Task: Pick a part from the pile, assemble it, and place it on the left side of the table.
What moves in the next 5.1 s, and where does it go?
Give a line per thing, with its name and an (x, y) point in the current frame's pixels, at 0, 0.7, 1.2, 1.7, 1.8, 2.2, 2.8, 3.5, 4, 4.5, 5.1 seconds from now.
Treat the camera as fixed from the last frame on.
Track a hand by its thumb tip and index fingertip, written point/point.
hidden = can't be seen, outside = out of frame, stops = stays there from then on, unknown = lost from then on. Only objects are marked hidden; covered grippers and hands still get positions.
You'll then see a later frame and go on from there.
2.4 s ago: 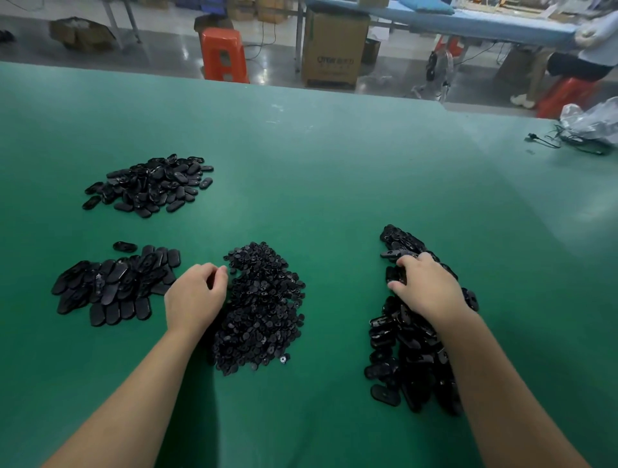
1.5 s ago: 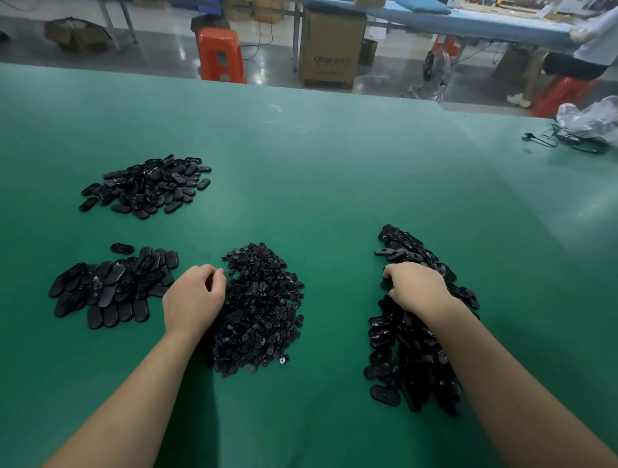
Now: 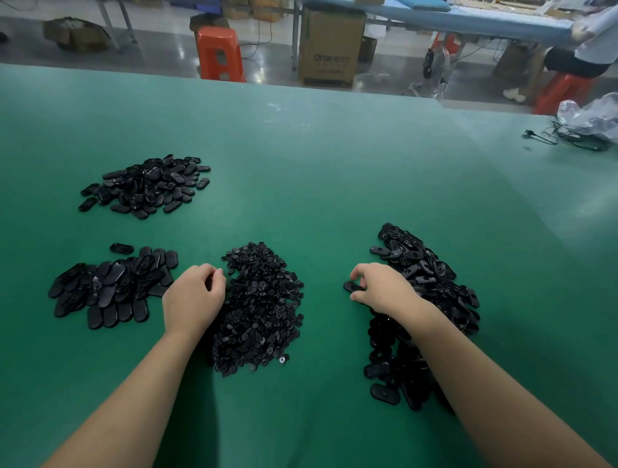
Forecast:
black oval plastic shell: (353, 287) (330, 270) (315, 285) (319, 278) (319, 278) (325, 276) stops
left hand: (215, 271)/(217, 285) (221, 274)/(227, 274) (217, 275)/(225, 270) (219, 276)/(220, 277) (215, 276)/(218, 277) (271, 261)/(276, 253) (313, 281)/(320, 279) (322, 276)/(324, 274) (324, 278)/(323, 278) (327, 284)/(325, 281) (315, 285)/(324, 282)
right hand: (351, 292)/(352, 274) (328, 275)/(334, 260) (321, 282)/(319, 277) (330, 282)/(322, 272) (329, 281)/(322, 275) (322, 279)/(324, 269) (320, 284)/(329, 270) (334, 280)/(332, 276) (333, 280)/(330, 275) (335, 278)/(327, 271) (325, 281)/(321, 275)

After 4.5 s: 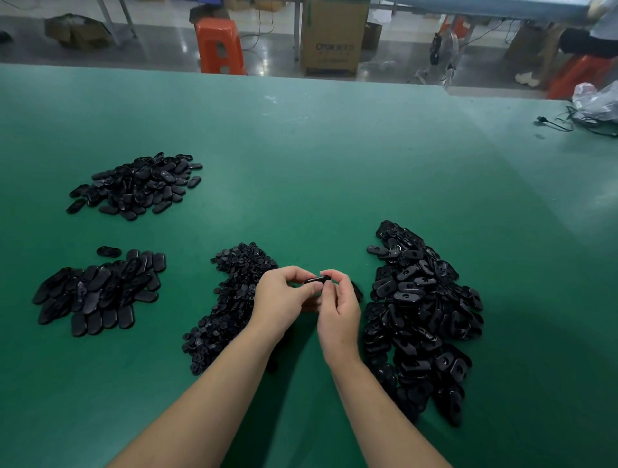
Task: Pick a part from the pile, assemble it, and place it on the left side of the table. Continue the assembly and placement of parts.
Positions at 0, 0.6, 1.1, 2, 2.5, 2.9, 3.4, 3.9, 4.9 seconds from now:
black oval plastic shell: (318, 280) (319, 283) (318, 283) (324, 282) (173, 258) hidden hidden hidden hidden
black oval plastic shell: (357, 292) (357, 292) (357, 292) (357, 292) (357, 292) (357, 292) (357, 292) (349, 285) (316, 276)
left hand: (319, 288)/(316, 285) (306, 288)/(316, 285) (309, 287)/(315, 285) (315, 283)/(318, 285) (169, 264)/(166, 263) (166, 273)/(167, 260) (209, 274)/(210, 268) (201, 270)/(199, 274) (194, 270)/(194, 278)
right hand: (327, 282)/(318, 275) (318, 284)/(312, 278) (319, 284)/(313, 278) (323, 284)/(316, 277) (314, 283)/(308, 277) (313, 286)/(303, 284) (308, 289)/(300, 288) (340, 283)/(353, 270) (322, 275)/(317, 265)

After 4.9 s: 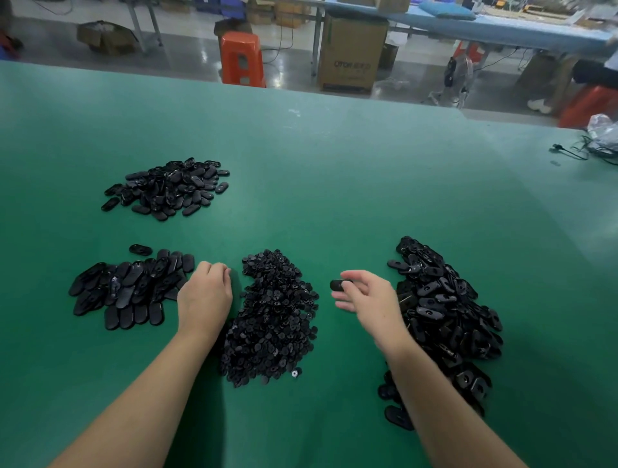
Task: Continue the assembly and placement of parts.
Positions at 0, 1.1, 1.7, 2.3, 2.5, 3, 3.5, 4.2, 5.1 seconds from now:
black oval plastic shell: (339, 286) (338, 300) (343, 300) (331, 297) (334, 295) (335, 297) (338, 299) (346, 301) (347, 303)
left hand: (223, 272)/(221, 280) (225, 277)/(224, 276) (226, 277)/(227, 276) (224, 275)/(226, 271) (227, 267)/(233, 267) (326, 292)/(329, 293) (326, 296)/(331, 297) (332, 302)/(339, 299) (335, 299)/(335, 298)
right hand: (347, 285)/(342, 275) (334, 303)/(338, 282) (336, 300)/(332, 292) (335, 301)/(336, 294) (337, 303)/(336, 288) (336, 305)/(335, 290) (336, 306)/(336, 291) (343, 303)/(345, 294) (343, 304)/(343, 293)

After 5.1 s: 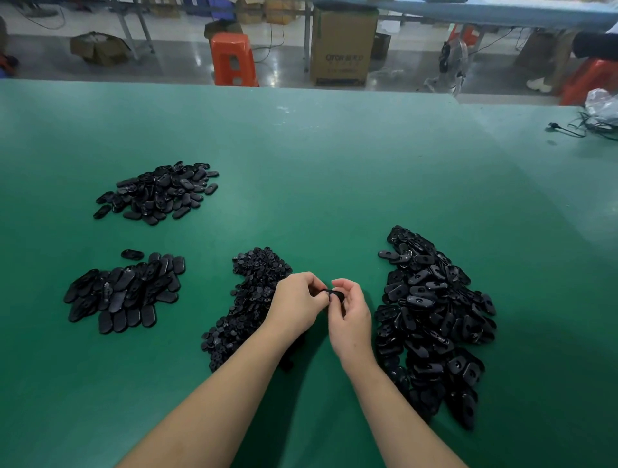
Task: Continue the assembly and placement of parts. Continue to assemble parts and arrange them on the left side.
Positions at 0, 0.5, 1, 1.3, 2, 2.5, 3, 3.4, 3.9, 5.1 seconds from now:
black oval plastic shell: hidden hidden hidden hidden hidden hidden hidden (358, 282) (360, 276) (320, 290)
left hand: (323, 292)/(324, 292) (322, 292)/(326, 290) (247, 268)/(240, 278) (145, 265)/(136, 279) (220, 285)/(229, 277) (228, 284)/(236, 275) (230, 282)/(235, 275) (229, 281)/(234, 275) (229, 280)/(234, 276) (230, 283)/(231, 285)
right hand: (332, 297)/(331, 286) (334, 293)/(333, 281) (331, 290)/(325, 285) (330, 291)/(322, 290) (324, 295)/(317, 296) (375, 279)/(360, 270) (388, 288)/(382, 276) (357, 289)/(362, 279) (361, 279)/(369, 278) (316, 293)/(313, 296)

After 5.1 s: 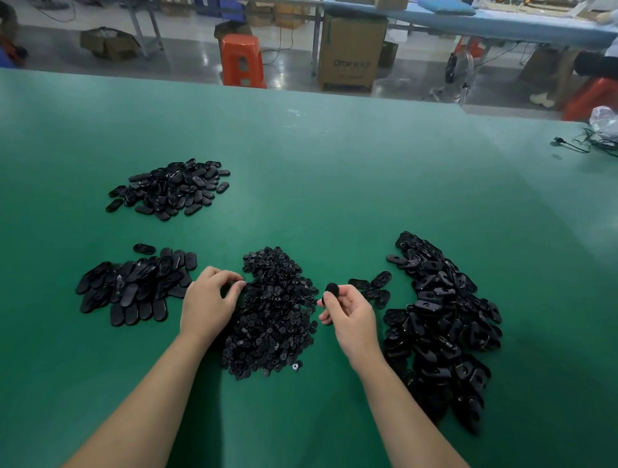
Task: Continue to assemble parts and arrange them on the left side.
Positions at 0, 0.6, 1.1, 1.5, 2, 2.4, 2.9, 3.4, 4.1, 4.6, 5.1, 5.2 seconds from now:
black oval plastic shell: (331, 291) (339, 290) (335, 291) (332, 287) (340, 289) (341, 290) (342, 290) (343, 290) (345, 291) (349, 291) stops
left hand: (241, 281)/(242, 283) (227, 275)/(231, 279) (314, 280)/(320, 282) (315, 288)/(322, 285) (326, 284)/(338, 284) (323, 291)/(332, 289) (331, 293)/(332, 292) (334, 292)/(334, 293) (341, 295)/(333, 299) (338, 295)/(343, 299) (341, 296)/(346, 305) (342, 294)/(346, 303)
right hand: (327, 294)/(324, 297) (342, 293)/(344, 288) (343, 292)/(343, 287) (337, 292)/(336, 287) (333, 295)/(328, 291) (341, 292)/(331, 281) (343, 293)/(334, 287) (344, 294)/(334, 289) (346, 293)/(334, 291) (348, 291)/(338, 288) stops

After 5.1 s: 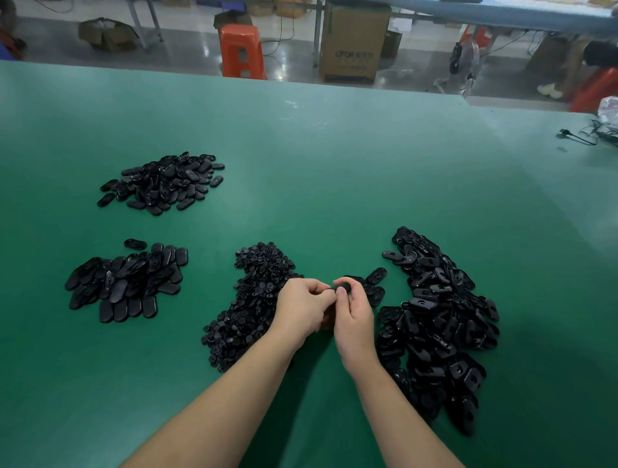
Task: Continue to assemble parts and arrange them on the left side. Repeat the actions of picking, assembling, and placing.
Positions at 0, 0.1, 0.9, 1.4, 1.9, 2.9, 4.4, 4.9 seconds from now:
black oval plastic shell: (342, 288) (342, 288) (229, 263) (209, 268) (189, 273) stops
black oval plastic shell: (357, 280) (357, 280) (357, 280) (357, 280) (357, 280) (329, 285) (343, 299) (334, 293)
left hand: (333, 293)/(337, 302) (334, 292)/(338, 300) (228, 270)/(224, 272) (209, 266)/(208, 268) (227, 272)/(232, 264) (233, 274)/(233, 278) (227, 277)/(229, 277) (238, 276)/(243, 276)
right hand: (340, 289)/(331, 287) (339, 289)/(331, 287) (329, 288)/(318, 281) (322, 292)/(312, 293) (325, 286)/(320, 282) (329, 293)/(330, 278) (334, 291)/(329, 289) (339, 292)/(332, 284)

